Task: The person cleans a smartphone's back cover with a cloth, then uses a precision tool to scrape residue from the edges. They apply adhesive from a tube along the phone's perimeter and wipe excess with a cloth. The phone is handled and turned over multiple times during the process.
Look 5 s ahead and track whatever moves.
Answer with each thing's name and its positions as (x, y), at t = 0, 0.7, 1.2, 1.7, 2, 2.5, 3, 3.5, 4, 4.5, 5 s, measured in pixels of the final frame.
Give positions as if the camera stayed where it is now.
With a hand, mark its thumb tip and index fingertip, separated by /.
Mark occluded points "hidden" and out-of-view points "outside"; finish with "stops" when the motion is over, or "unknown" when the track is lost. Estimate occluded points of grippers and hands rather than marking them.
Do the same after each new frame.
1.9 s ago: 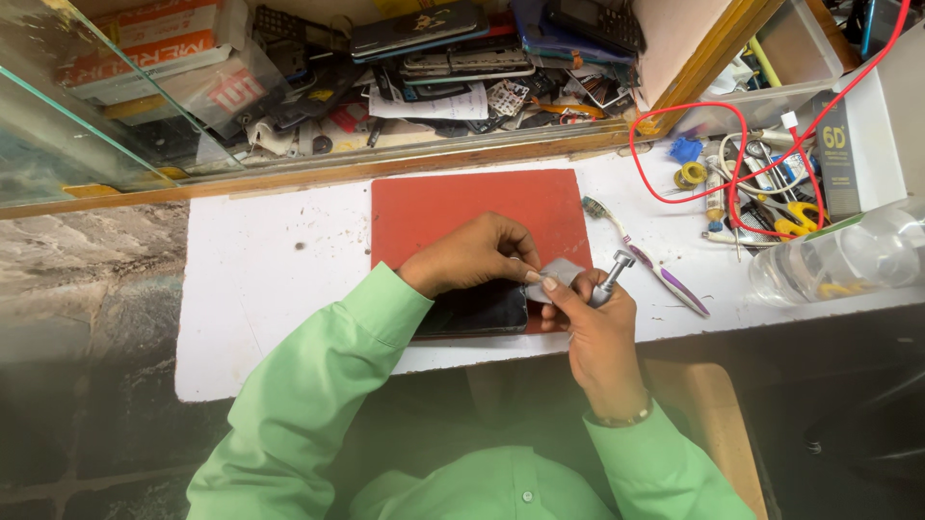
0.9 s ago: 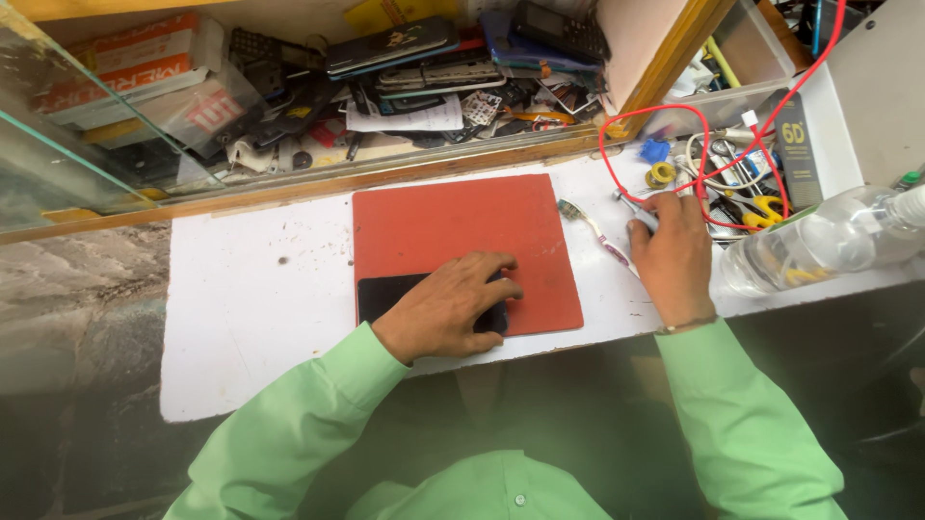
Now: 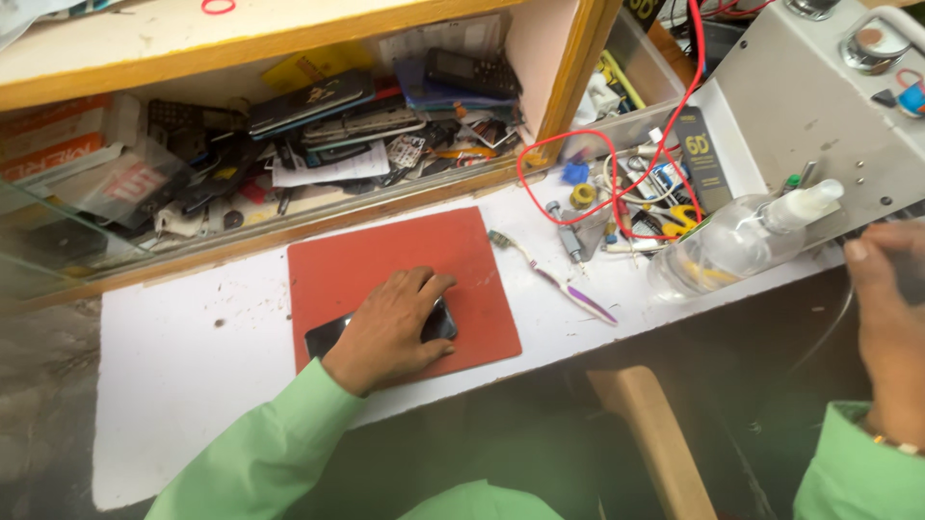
dark Vivo smartphone: (380, 337) (364, 352) (355, 359) (357, 357) (360, 355) (364, 354) (361, 350) (359, 352) (382, 333) stops
white adhesive tube: hidden hidden hidden hidden hidden hidden hidden hidden outside outside (916, 343)
small white tube cap: hidden hidden hidden hidden hidden hidden hidden hidden hidden outside (859, 336)
flat black 6D box: (699, 159) (699, 159) (699, 159) (699, 159) (699, 159) (699, 159) (699, 159) (699, 159) (699, 159) (699, 164) (699, 127)
red cable: (614, 196) (614, 196) (614, 196) (614, 196) (614, 196) (614, 196) (614, 196) (614, 196) (614, 196) (614, 196) (627, 93)
left hand: (445, 351)/(447, 284) (444, 378)/(432, 337) (434, 381)/(418, 345) (436, 382)/(420, 346) (436, 379)/(421, 345) (438, 373)/(423, 345) (437, 368)/(419, 347) (431, 370)/(414, 348) (490, 329)/(488, 296) (666, 179)/(668, 170) (676, 110)/(701, 99)
right hand: (845, 255)/(860, 253) (556, 90)/(548, 56) (628, 25)/(648, 10) (575, 68)/(593, 43) (547, 104)/(602, 38) (598, 57)/(608, 25) (587, 70)/(605, 27) (618, 55)/(599, 44) (805, 14)/outside outside (879, 384)/(914, 329)

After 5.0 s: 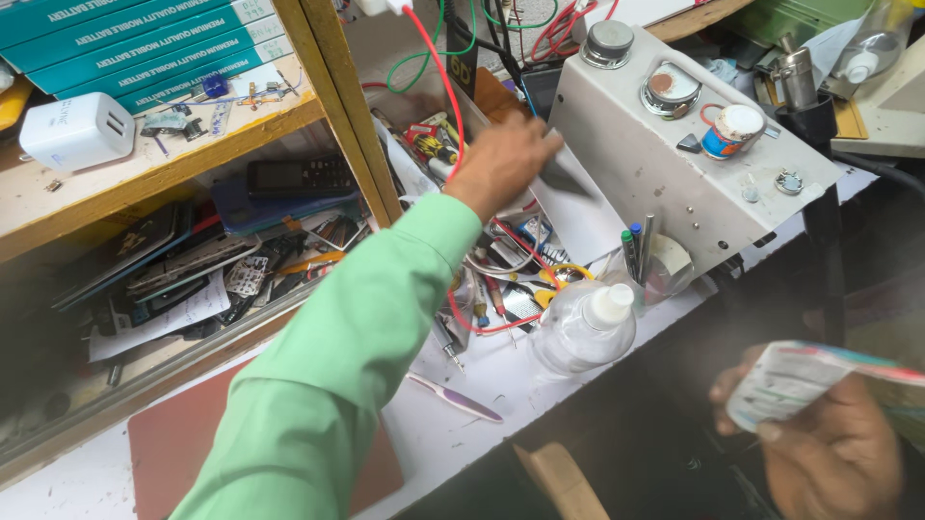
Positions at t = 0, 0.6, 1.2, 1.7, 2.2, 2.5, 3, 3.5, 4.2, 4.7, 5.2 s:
dark Vivo smartphone: (233, 514) (233, 514) (233, 514) (233, 514) (233, 514) (233, 514) (233, 514) (233, 514) (245, 506) (165, 512) outside
white adhesive tube: (795, 378) (746, 364) outside outside (430, 484) (494, 460) (504, 461) (509, 464) (378, 401) outside outside
small white tube cap: (741, 380) (675, 427) outside outside (390, 430) (444, 400) (466, 414) (470, 413) (366, 366) (334, 387) (334, 387)
flat black 6D box: (558, 173) (550, 225) (537, 207) stops
red cable: (457, 173) (419, 231) (362, 275) stops
left hand: (532, 161)/(553, 146) (542, 192)/(564, 161) outside outside/(219, 516) (367, 462)/(266, 432) outside/(448, 474) (258, 507)/(187, 486) (438, 517)/(394, 441) (327, 500)/(284, 413) (252, 498)/(164, 413) outside/(134, 508)
right hand: (773, 430)/(789, 364) (752, 407)/(736, 363) outside/(446, 507) (481, 516)/(457, 493) (532, 465)/(510, 441) (591, 460)/(566, 436) (579, 466)/(582, 451) (582, 475)/(585, 460) (415, 378)/(440, 363) outside/(274, 441) outside/(264, 476)

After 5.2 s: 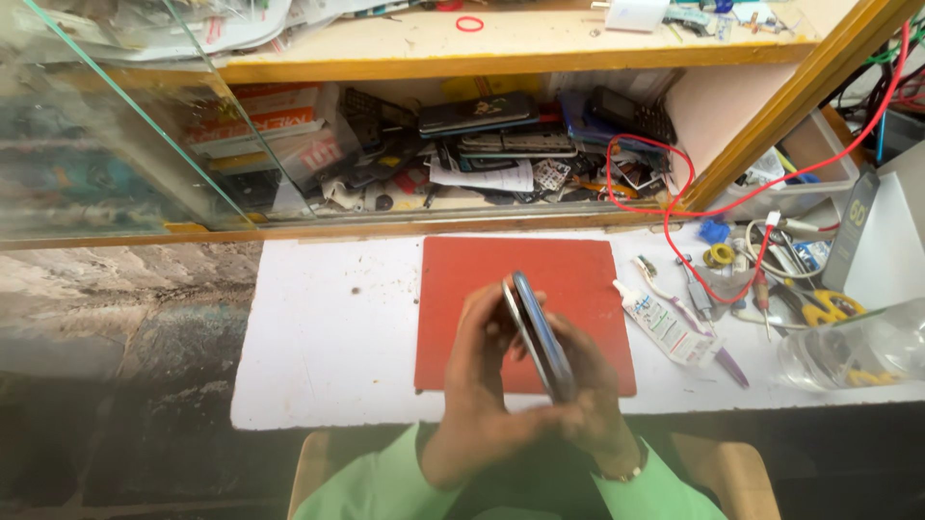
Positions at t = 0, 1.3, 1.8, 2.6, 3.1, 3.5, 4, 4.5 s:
dark Vivo smartphone: (538, 337) (553, 398) (518, 306) (563, 306) (544, 281) (545, 289) (535, 280) (499, 325)
left hand: (574, 419)/(508, 285) (508, 310)/(524, 273) (523, 339)/(496, 243) (415, 234)/(470, 209) (563, 284)/(499, 224) (539, 278)/(503, 235) (560, 310)/(513, 229) (522, 360)/(524, 298)
right hand: (564, 421)/(547, 322) (609, 459)/(567, 346) (552, 414)/(482, 297) (609, 382)/(554, 299) (588, 346)/(556, 298) (575, 324)/(547, 288) (525, 348)/(512, 326) (659, 340)/(688, 314)

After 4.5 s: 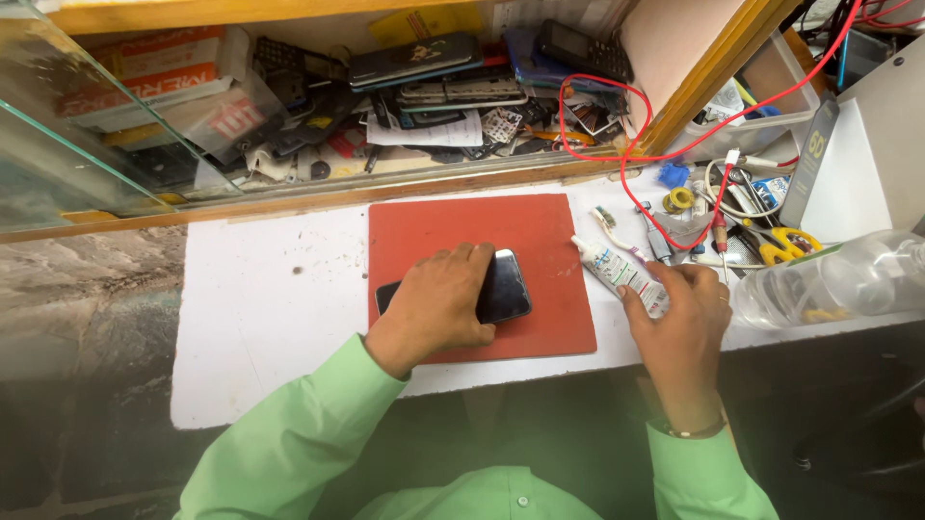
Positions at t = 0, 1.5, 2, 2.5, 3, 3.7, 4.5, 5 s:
dark Vivo smartphone: (455, 293) (447, 256) (448, 266) (430, 242) (457, 269) (479, 262) (486, 258) (482, 254)
left hand: (483, 326)/(482, 261) (486, 291)/(420, 202) (471, 305)/(428, 208) (408, 210)/(404, 186) (455, 201)/(442, 168) (451, 171)/(455, 173) (431, 167)/(454, 162) (522, 217)/(459, 153)
right hand: (621, 292)/(649, 263) (479, 336)/(483, 260) (457, 330)/(456, 238) (429, 289)/(477, 216) (472, 291)/(441, 267) (527, 239)/(450, 249) (536, 236)/(455, 240) (504, 256)/(474, 227)

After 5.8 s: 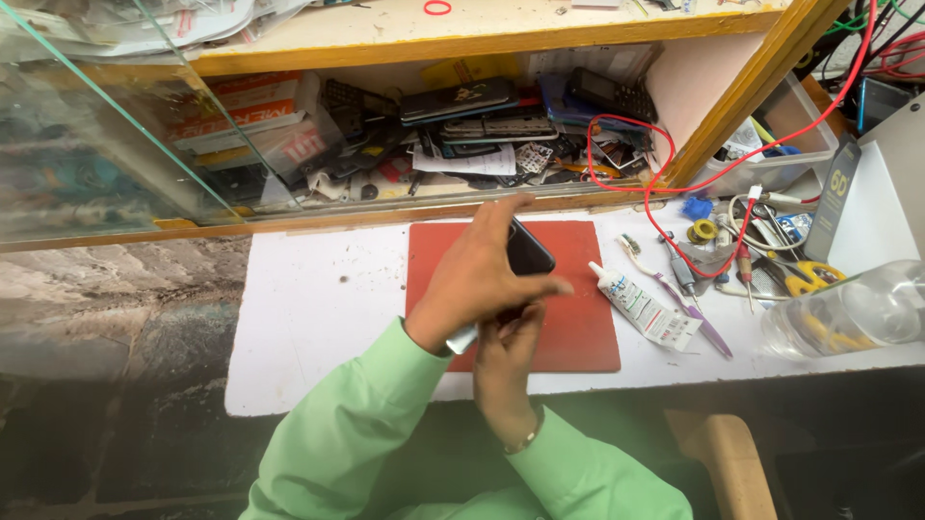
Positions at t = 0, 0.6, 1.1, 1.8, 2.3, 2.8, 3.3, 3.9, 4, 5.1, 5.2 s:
dark Vivo smartphone: (503, 282) (497, 298) (503, 316) stops
white adhesive tube: (643, 308) (643, 308) (635, 306) (634, 316) (653, 320) (606, 312) (597, 325) (590, 315) (614, 309) (675, 337) (675, 338)
small white tube cap: (596, 270) (596, 270) (594, 270) (583, 277) (580, 285) (532, 284) (547, 314) (500, 265) (491, 256) (381, 262) (381, 262)
left hand: (557, 281)/(526, 199) (552, 315)/(548, 273) (558, 343)/(571, 299) (564, 349)/(566, 306) (575, 354)/(567, 293) (545, 301)/(548, 273) (552, 317)/(546, 304) (529, 281)/(517, 293) (490, 256)/(481, 264) (557, 360)/(551, 270) (551, 352)/(548, 268)
right hand: (484, 306)/(510, 284) (557, 332)/(572, 314) (634, 327)/(670, 297) (651, 332)/(667, 304) (677, 329)/(694, 302) (661, 334)/(637, 289) (623, 336)/(614, 307) (615, 330)/(615, 298) (632, 326)/(635, 295) (693, 358)/(697, 327) (692, 358)/(696, 328)

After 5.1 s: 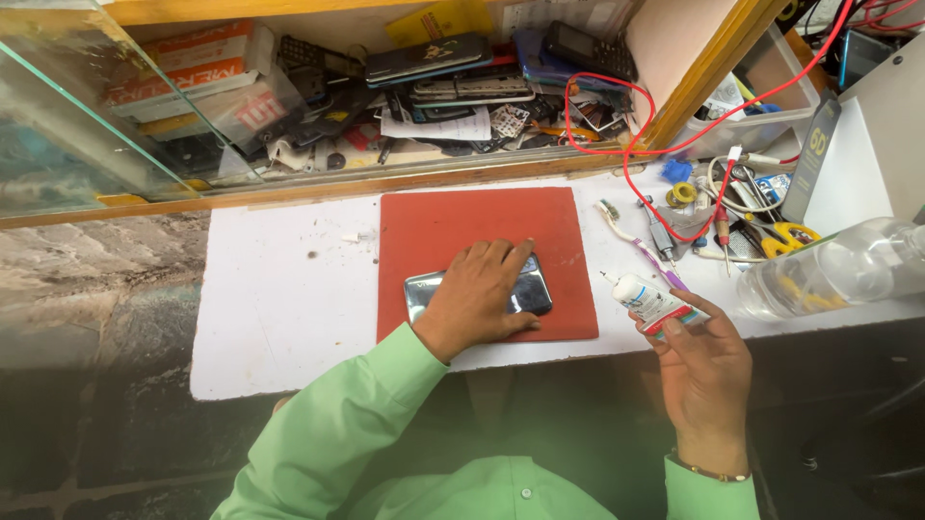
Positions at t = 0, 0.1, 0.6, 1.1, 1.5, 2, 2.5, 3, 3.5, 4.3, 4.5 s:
dark Vivo smartphone: (477, 293) (476, 294) (471, 296) (471, 291) (470, 295) (469, 297) (470, 294) (471, 268) (463, 269) (474, 279) (481, 280)
white adhesive tube: (653, 303) (653, 304) (645, 307) (626, 323) (621, 335) (598, 346) (571, 331) (544, 326) (535, 323) (611, 266) (610, 261)
left hand: (536, 330)/(529, 239) (530, 323)/(526, 237) (523, 321)/(519, 249) (527, 317)/(521, 241) (524, 319)/(521, 251) (521, 321)/(520, 255) (527, 323)/(517, 247) (493, 301)/(491, 209) (490, 310)/(489, 236) (513, 314)/(498, 241) (521, 318)/(515, 246)
right hand: (670, 323)/(674, 293) (670, 324)/(674, 293) (662, 325)/(666, 295) (640, 339)/(647, 309) (636, 352)/(641, 326) (634, 342)/(608, 322) (609, 322)/(579, 309) (587, 317)/(558, 288) (578, 318)/(550, 288) (618, 267)/(636, 252) (615, 281)/(637, 266)

